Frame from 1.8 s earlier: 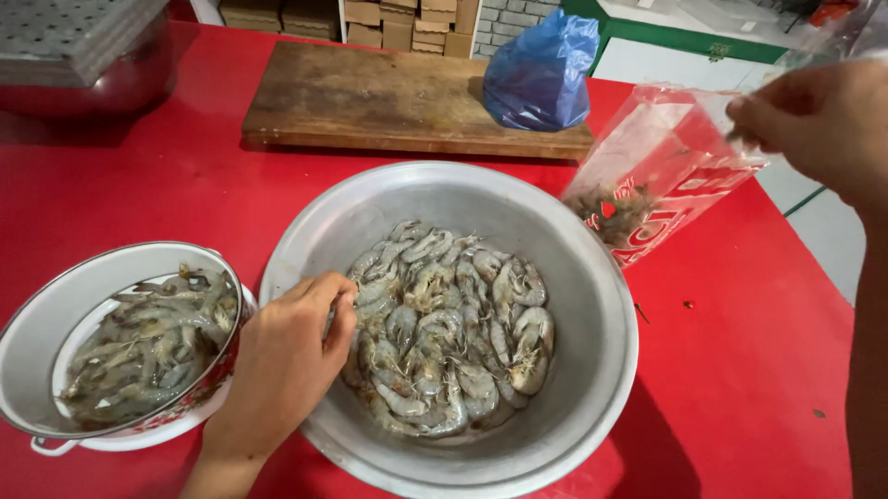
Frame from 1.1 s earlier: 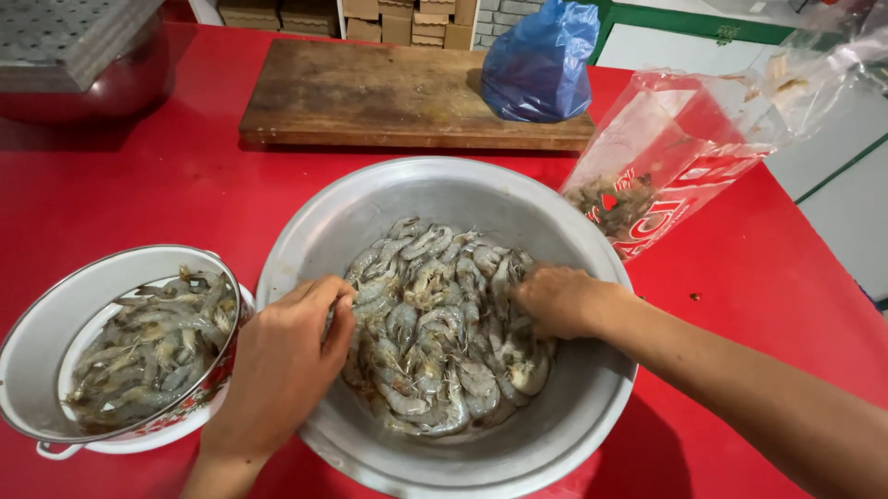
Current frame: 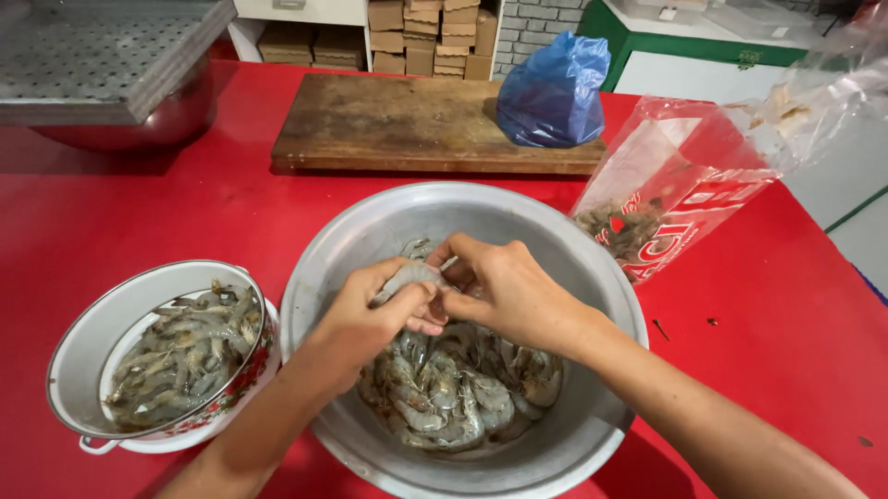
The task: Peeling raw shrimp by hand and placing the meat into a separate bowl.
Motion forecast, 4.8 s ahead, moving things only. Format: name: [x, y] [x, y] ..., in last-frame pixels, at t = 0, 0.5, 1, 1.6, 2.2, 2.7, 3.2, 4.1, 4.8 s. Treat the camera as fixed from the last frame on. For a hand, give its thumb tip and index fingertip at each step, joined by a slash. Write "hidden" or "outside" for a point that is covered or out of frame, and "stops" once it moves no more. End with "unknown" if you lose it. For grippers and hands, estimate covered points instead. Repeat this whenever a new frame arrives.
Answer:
raw grey shrimp: [412, 277] [424, 285] [433, 283] [435, 274] [430, 268] [431, 274] [422, 272] [425, 270] [415, 271]
left hand: [438, 284]/[447, 280] [424, 302]/[418, 299] [418, 298]/[419, 303] [426, 286]/[428, 292] [422, 278]/[431, 285] [423, 282]/[440, 295] [422, 275]/[438, 288] [423, 283]/[430, 289] [406, 287]/[417, 267]
right hand: [438, 301]/[432, 271] [434, 295]/[444, 286] [443, 288]/[439, 274] [452, 277]/[447, 272] [447, 270]/[445, 270] [445, 280]/[449, 271] [442, 283]/[441, 275] [438, 273]/[440, 262] [752, 93]/[767, 119]

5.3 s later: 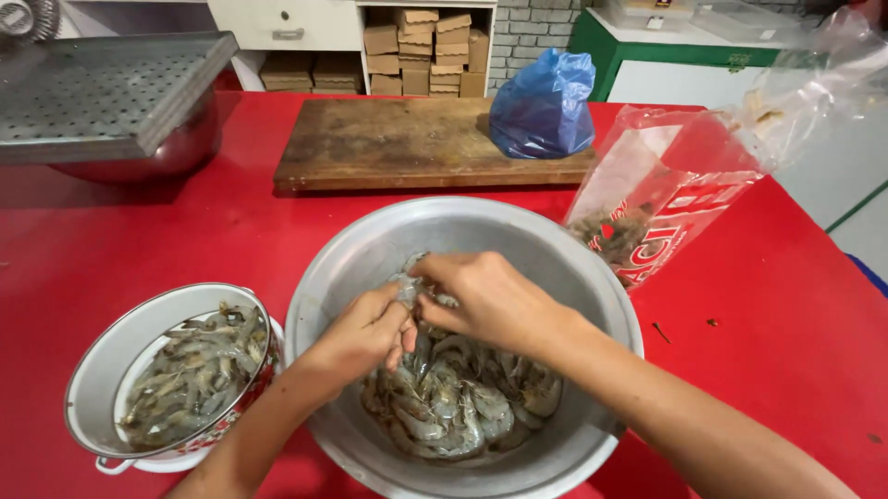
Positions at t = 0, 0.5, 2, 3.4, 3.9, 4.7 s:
raw grey shrimp: [407, 290] [413, 310] [423, 309] [415, 299] [411, 297] [417, 308]
left hand: [408, 305]/[420, 322] [415, 321]/[414, 344] [405, 323]/[432, 321] [418, 311]/[418, 331] [401, 305]/[411, 330] [414, 333]/[418, 335]
right hand: [418, 299]/[421, 288] [429, 321]/[431, 312] [448, 308]/[429, 298] [443, 302]/[436, 297] [466, 275]/[447, 280] [423, 313]/[416, 299]

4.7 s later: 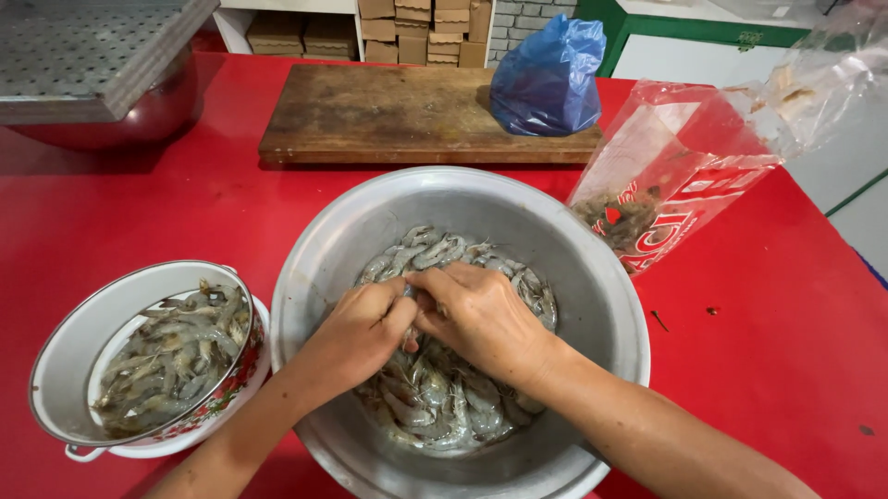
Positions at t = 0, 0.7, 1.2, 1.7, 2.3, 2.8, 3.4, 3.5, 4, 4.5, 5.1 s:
left hand: [406, 318]/[411, 320] [423, 297]/[429, 298] [423, 298]/[419, 314] [420, 306]/[409, 313] [420, 303]/[414, 337] [411, 298]/[414, 327] [409, 303]/[416, 332] [410, 299]/[416, 330] [405, 291]/[416, 310] [411, 290]/[413, 326] [407, 294]/[432, 316]
right hand: [417, 299]/[410, 284] [432, 282]/[422, 276] [420, 294]/[407, 286] [425, 301]/[427, 290] [431, 298]/[431, 296] [423, 304]/[417, 288] [434, 296]/[422, 286] [434, 295]/[422, 287] [422, 293]/[421, 265] [428, 296]/[423, 282] [420, 297]/[418, 279]

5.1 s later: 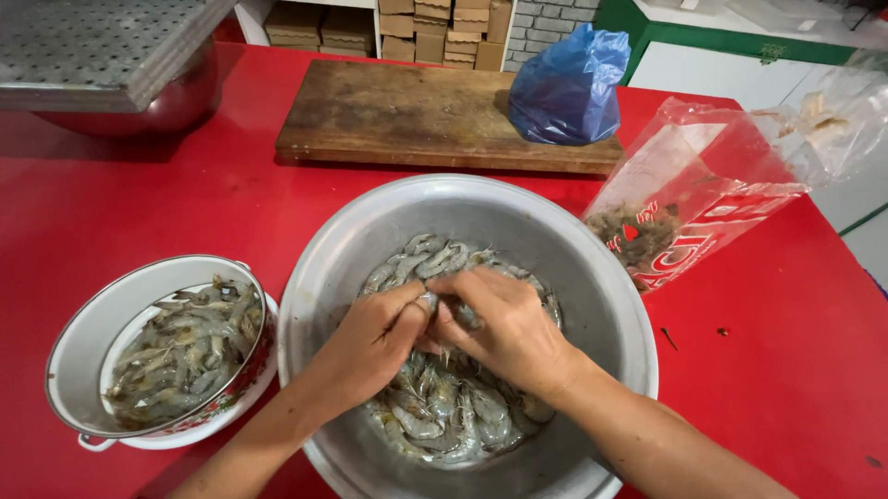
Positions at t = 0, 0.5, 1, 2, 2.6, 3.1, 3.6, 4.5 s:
raw grey shrimp: [427, 302] [433, 299] [432, 273] [426, 281] [441, 281] [448, 286] [431, 291] hidden
left hand: [424, 304]/[448, 327] [438, 301]/[444, 335] [442, 283]/[417, 283] [412, 270]/[429, 281] [432, 293]/[428, 286] [428, 292]/[428, 288] [412, 283]/[412, 274] [426, 299]/[429, 305]
right hand: [438, 309]/[436, 290] [453, 294]/[440, 283] [449, 287]/[447, 271] [472, 261]/[446, 268] [443, 287]/[443, 280] [438, 299]/[437, 291] [437, 287]/[434, 277] [445, 372]/[445, 369]

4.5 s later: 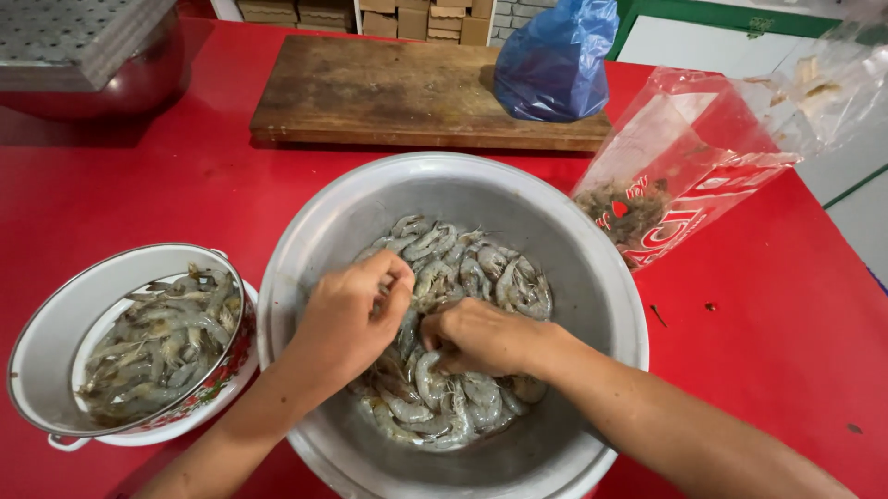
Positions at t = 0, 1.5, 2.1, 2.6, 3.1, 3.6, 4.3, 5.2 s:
raw grey shrimp: hidden [408, 306] [419, 305] [428, 277] [428, 264] [436, 257] [186, 221] hidden
left hand: [410, 284]/[414, 289] [402, 291]/[395, 317] [419, 309]/[407, 326] [388, 285]/[402, 281] [388, 292]/[402, 285] [411, 272]/[405, 306] [140, 236]/[178, 263] [309, 322]/[315, 311]
right hand: [432, 357]/[432, 354] [410, 308]/[412, 280] [421, 301]/[423, 292] [449, 270]/[409, 267] [425, 274]/[418, 266] [447, 269]/[428, 255] [705, 29]/[642, 76] [536, 281]/[529, 283]

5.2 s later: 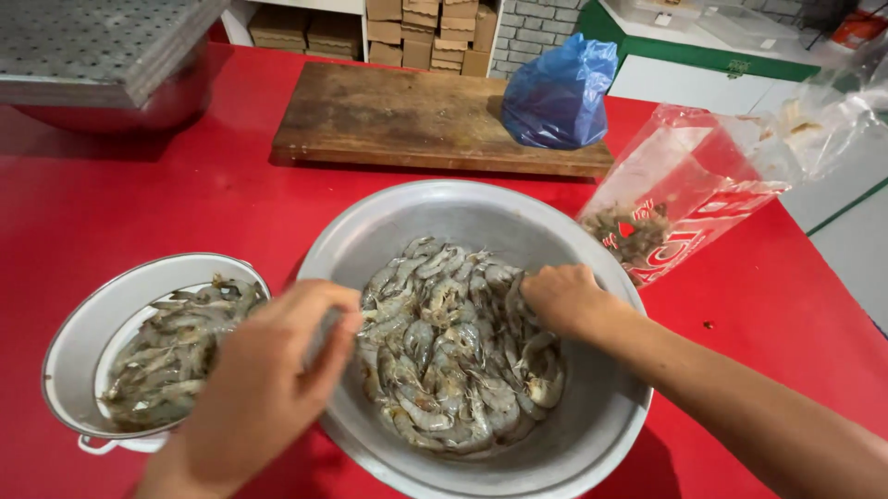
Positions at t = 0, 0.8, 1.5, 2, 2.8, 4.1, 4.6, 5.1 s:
raw grey shrimp: hidden hidden [515, 346] [423, 292] [420, 297] [426, 298] [392, 266] [395, 269]
shrimp head: hidden hidden hidden hidden hidden [446, 309] [446, 313] [596, 184]
left hand: [357, 326]/[360, 316] [437, 335]/[424, 348] [447, 357]/[448, 340] [409, 319]/[419, 291] [401, 307]/[411, 302] [398, 306]/[422, 293] [378, 268]/[397, 280] [387, 277]/[398, 288]
right hand: [547, 298]/[539, 300] [536, 312]/[536, 314] [539, 344]/[535, 340] [450, 290]/[437, 268] [440, 292]/[425, 300] [441, 302]/[447, 295] [436, 305]/[433, 304] [609, 151]/[593, 172]

